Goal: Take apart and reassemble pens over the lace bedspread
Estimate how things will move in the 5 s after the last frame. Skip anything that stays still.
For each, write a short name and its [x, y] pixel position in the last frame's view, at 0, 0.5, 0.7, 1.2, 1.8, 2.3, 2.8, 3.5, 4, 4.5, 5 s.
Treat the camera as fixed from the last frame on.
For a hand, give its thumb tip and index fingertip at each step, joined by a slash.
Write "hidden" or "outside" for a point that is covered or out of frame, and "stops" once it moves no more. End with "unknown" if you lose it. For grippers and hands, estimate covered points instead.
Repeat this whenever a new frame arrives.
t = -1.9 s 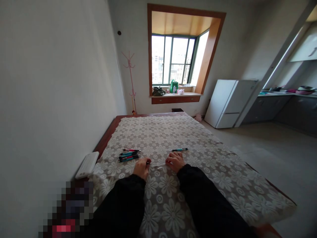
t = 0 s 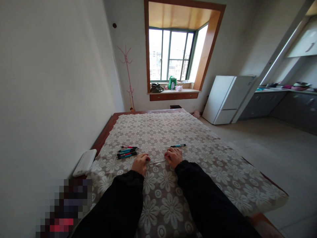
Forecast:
red pen barrel: [167, 156] [168, 158] [166, 159] [165, 160] [164, 161] [163, 163] [161, 163] [164, 163] [162, 164] [159, 164] [157, 164]
left hand: [143, 163]/[150, 161] [142, 163]/[147, 160] [143, 163]/[148, 161] [145, 163]/[150, 162] [149, 165]/[152, 161] [150, 164]/[152, 161] [149, 164]/[153, 161] [146, 164]/[151, 163] [146, 162]/[151, 161] [155, 167]/[156, 165] [155, 168]/[157, 168]
right hand: [166, 156]/[165, 157] [170, 160]/[165, 157] [169, 161]/[163, 158] [168, 163]/[162, 159] [166, 163]/[161, 161] [165, 164]/[161, 163] [160, 164]/[159, 163] [161, 165]/[161, 164] [161, 164]/[160, 163] [160, 167]/[157, 166] [158, 169]/[157, 167]

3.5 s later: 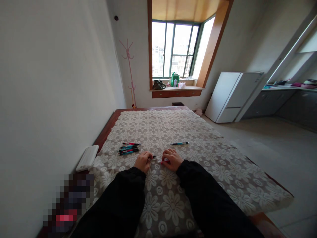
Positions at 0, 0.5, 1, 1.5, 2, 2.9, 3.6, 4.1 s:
red pen barrel: [165, 160] [164, 161] [161, 161] [159, 161] [161, 160] stops
left hand: [148, 161]/[153, 160] [148, 159]/[153, 158] [156, 164]/[158, 162] [157, 165]/[159, 165] [156, 162]/[157, 162] [156, 160]/[155, 163] [156, 161]/[154, 164] [156, 160]/[157, 162]

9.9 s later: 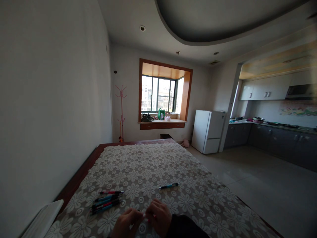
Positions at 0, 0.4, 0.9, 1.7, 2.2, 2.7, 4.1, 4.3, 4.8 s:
right hand: [145, 214]/[148, 217] [147, 214]/[148, 217] [147, 213]/[148, 216] [147, 214]/[148, 219] [146, 214]/[148, 217] [146, 214]/[149, 220] [143, 220]/[148, 220] [144, 220]/[149, 222] [145, 219]/[152, 223]

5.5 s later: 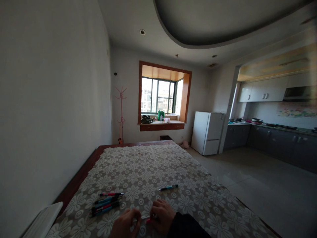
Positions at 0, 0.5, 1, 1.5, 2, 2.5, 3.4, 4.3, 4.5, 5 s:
red pen barrel: [150, 220] [148, 217] [146, 218] [145, 215] [145, 215] [145, 211] [151, 204] [153, 205] [153, 205] [156, 201]
black pen grip section: hidden hidden hidden hidden [139, 217] [142, 217] [147, 217] [146, 218] [147, 217] [159, 211]
left hand: [138, 218]/[139, 220] [138, 223]/[140, 223] [140, 219]/[141, 223] [141, 217]/[140, 220] [141, 216]/[140, 218] [141, 220]/[146, 204] [142, 221]/[142, 215] [143, 223]/[144, 219] [144, 224]/[144, 221] [140, 219]/[143, 214]
right hand: [152, 224]/[151, 219] [151, 220]/[150, 217] [147, 222]/[145, 219] [149, 218]/[143, 215] [147, 215]/[145, 216] [145, 219]/[144, 217] [149, 209]/[154, 202] [152, 202]/[158, 200] [152, 201]/[158, 200] [155, 199]/[156, 195]

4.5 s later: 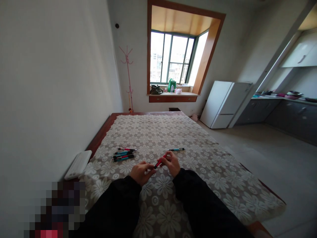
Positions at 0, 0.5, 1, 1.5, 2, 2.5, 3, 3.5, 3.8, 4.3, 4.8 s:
red pen barrel: [161, 159] [164, 157] [162, 160] [164, 157] [163, 158] [160, 159] [160, 161] [157, 164] [158, 162] [156, 166] [157, 165]
black pen grip section: [156, 167] [167, 164] [164, 166] [165, 166] [167, 164] hidden hidden hidden hidden hidden hidden
left hand: [154, 170]/[154, 168] [151, 167]/[153, 164] [151, 169]/[153, 167] [149, 169]/[153, 165] [150, 169]/[152, 168] [153, 168]/[154, 169] [149, 164]/[151, 165] [150, 165]/[154, 165] [150, 165]/[153, 164] [155, 168]/[154, 166] [154, 168]/[155, 165]
right hand: [161, 157]/[166, 157] [164, 156]/[164, 153] [162, 158]/[161, 156] [163, 157]/[163, 154] [162, 159]/[159, 158] [160, 160]/[156, 160] [159, 162]/[158, 162] [157, 165]/[156, 166] [158, 163]/[156, 164] [156, 167]/[154, 167] [157, 166]/[155, 167]

